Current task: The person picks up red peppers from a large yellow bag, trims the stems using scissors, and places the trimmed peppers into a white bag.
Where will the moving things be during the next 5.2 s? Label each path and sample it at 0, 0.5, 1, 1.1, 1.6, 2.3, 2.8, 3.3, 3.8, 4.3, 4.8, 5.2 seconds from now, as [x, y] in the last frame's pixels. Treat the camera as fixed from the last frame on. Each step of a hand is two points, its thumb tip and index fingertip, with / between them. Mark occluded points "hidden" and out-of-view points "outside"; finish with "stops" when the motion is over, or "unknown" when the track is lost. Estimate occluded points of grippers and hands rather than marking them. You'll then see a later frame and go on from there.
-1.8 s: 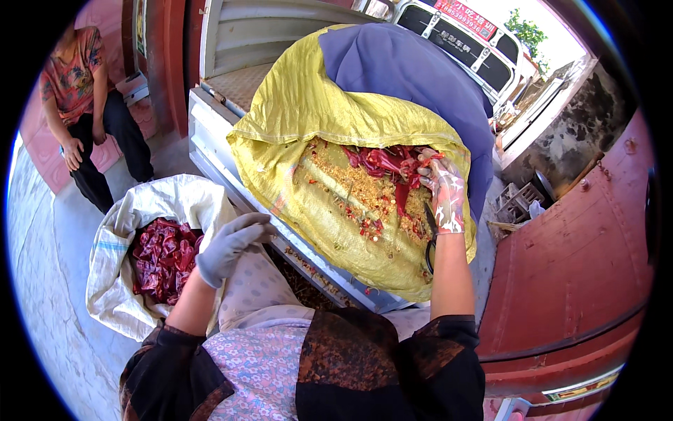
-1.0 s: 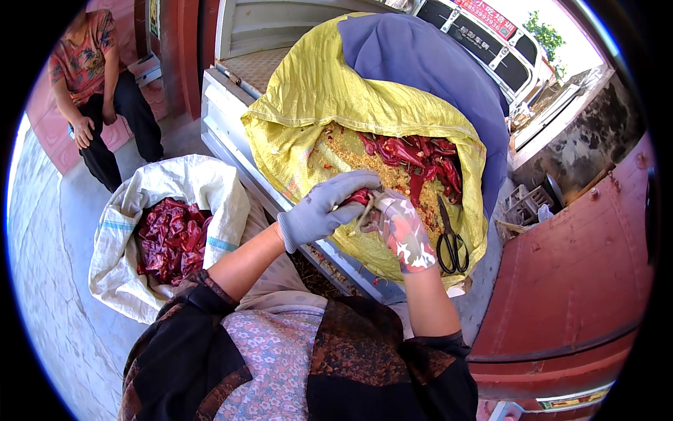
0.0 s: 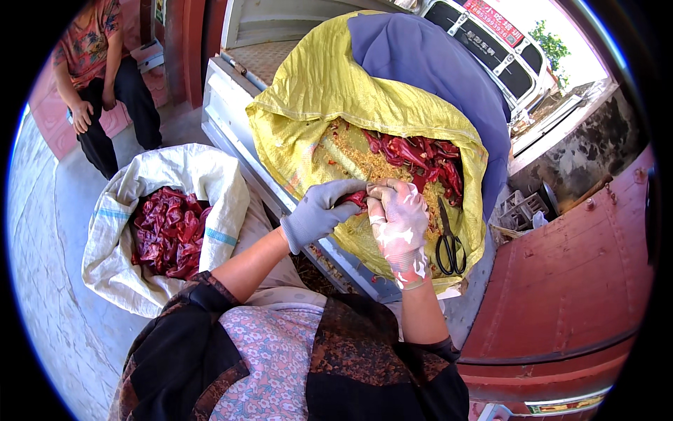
black-handled scissors: [447, 237] [447, 237] [447, 237] [447, 237] [447, 237] [447, 237] [447, 237] [447, 237] [447, 237] [447, 237] [439, 242] [461, 262]
bunch of dried red peppers: [355, 200] [353, 207] [341, 209] [343, 208] [349, 201] [362, 189] [351, 193] [352, 193] [358, 189] [358, 197] [370, 196] [370, 203]
left hand: [358, 208]/[365, 189] [348, 203]/[359, 191] [334, 209]/[348, 201] [337, 211]/[351, 201] [351, 207]/[359, 197] [375, 194]/[380, 185] [364, 198]/[366, 192] [370, 203]/[373, 189] [378, 212]/[377, 179] [370, 220]/[380, 198] [381, 216]/[388, 205] [382, 225]/[390, 216]
right hand: [374, 200]/[375, 192] [403, 194]/[402, 192] [419, 204]/[429, 187] [416, 200]/[428, 186] [419, 199]/[428, 192] [368, 227]/[370, 215] [431, 174]/[438, 177] [426, 191]/[424, 189] [380, 209]/[376, 215] [382, 222]/[374, 223] [403, 212]/[396, 214] [410, 219]/[401, 221]

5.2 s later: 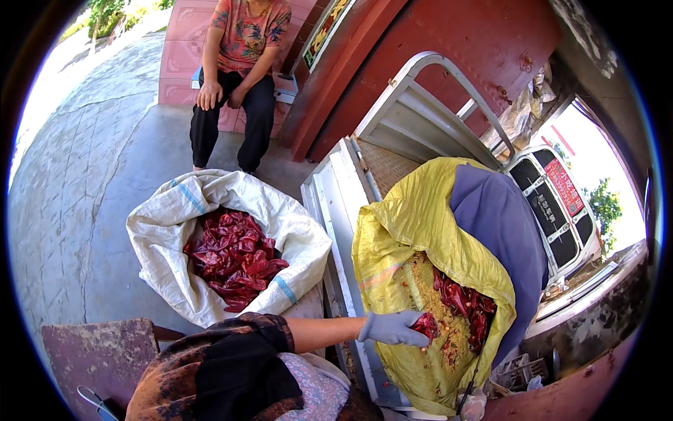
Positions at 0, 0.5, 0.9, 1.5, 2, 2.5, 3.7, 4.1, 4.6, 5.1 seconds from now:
black-handled scissors: [468, 389] [450, 373] [451, 371] [450, 370] [449, 369] [443, 359] [422, 343] [434, 343] [442, 348] [444, 341]
bunch of dried red peppers: [425, 326] [407, 311] [408, 314] [406, 311] [406, 312] [402, 305] [399, 290] [404, 289] [401, 301] [402, 303]
left hand: [426, 345]/[433, 341] [403, 326]/[414, 320] [409, 324]/[420, 311] [406, 328]/[414, 318] [406, 327]/[415, 319] [402, 320]/[406, 315] [402, 299]/[402, 301] [401, 307]/[393, 307] [398, 314]/[389, 316] [399, 319]/[388, 322]
right hand: [440, 349]/[431, 348] [448, 398]/[412, 389] [455, 387]/[396, 390] [460, 382]/[407, 376] [460, 376]/[404, 373] [449, 372]/[396, 368] [384, 355]/[398, 355] [419, 365]/[382, 359] [401, 371]/[430, 359] [402, 366]/[434, 352]

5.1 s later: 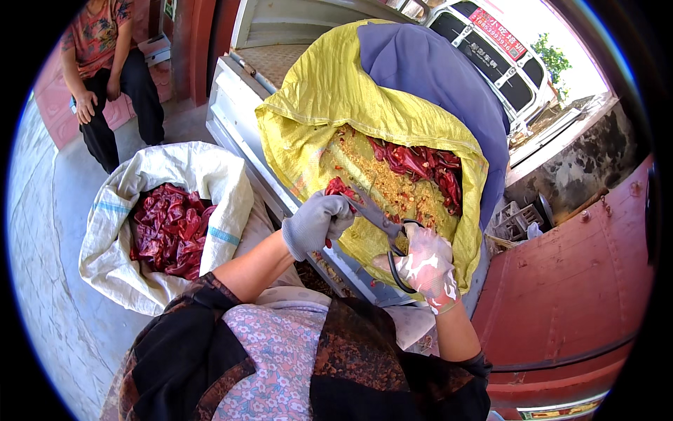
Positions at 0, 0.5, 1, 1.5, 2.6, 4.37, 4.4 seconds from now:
black-handled scissors: [389, 228] [391, 241] [389, 254] [394, 241] [384, 265] [451, 239] [451, 239]
bunch of dried red peppers: [339, 192] [340, 203] [343, 205] [341, 204] [346, 218] hidden hidden
left hand: [343, 211]/[333, 220] [341, 224]/[338, 231] [341, 226]/[330, 230] [341, 229]/[330, 229] [343, 234]/[336, 240] [223, 185]/[217, 160] [229, 188]/[225, 161]
right hand: [372, 263]/[404, 233] [381, 265]/[406, 249] [399, 273]/[378, 280] [378, 277]/[408, 248] [369, 281]/[384, 278] [393, 162]/[399, 163] [395, 161]/[401, 162]

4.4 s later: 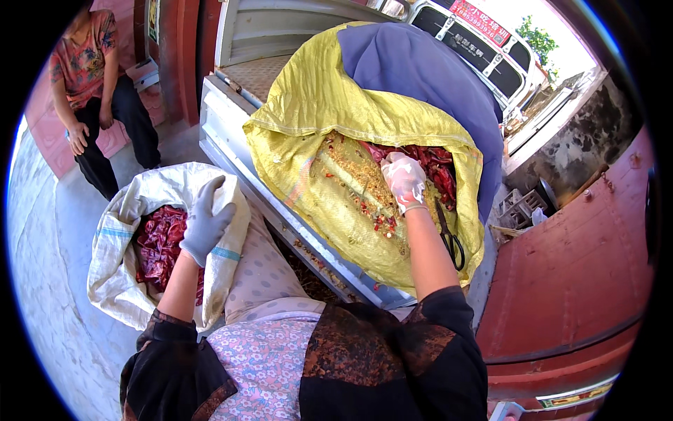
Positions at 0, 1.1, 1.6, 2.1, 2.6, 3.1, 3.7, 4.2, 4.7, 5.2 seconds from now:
bunch of dried red peppers: [387, 160] [362, 214] [362, 211] [363, 213] [332, 200] [331, 215] [332, 207] [327, 211] [362, 228] [349, 218]
left hand: [225, 206]/[218, 181] [360, 221]/[362, 215] [355, 221]/[364, 216] [367, 218]/[372, 223] [332, 202]/[340, 217] [342, 228]/[342, 229] [342, 206]/[344, 198] [344, 214]/[343, 211] [364, 233]/[380, 204] [364, 225]/[367, 221]
right hand: [387, 163]/[393, 163] [372, 211]/[374, 202] [382, 204]/[375, 200] [374, 204]/[368, 202] [365, 213]/[360, 209] [410, 183]/[415, 170] [355, 234]/[356, 208] [392, 176]/[398, 168] [377, 213]/[372, 223] [372, 217]/[373, 198]

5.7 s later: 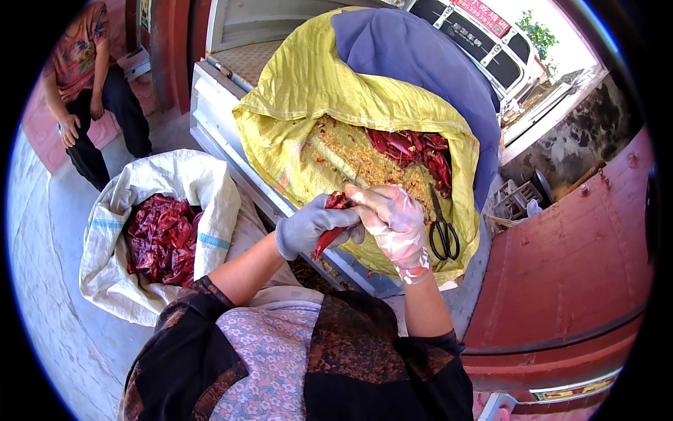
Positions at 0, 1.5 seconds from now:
right hand: [359, 211]/[357, 193] [366, 205]/[372, 218]

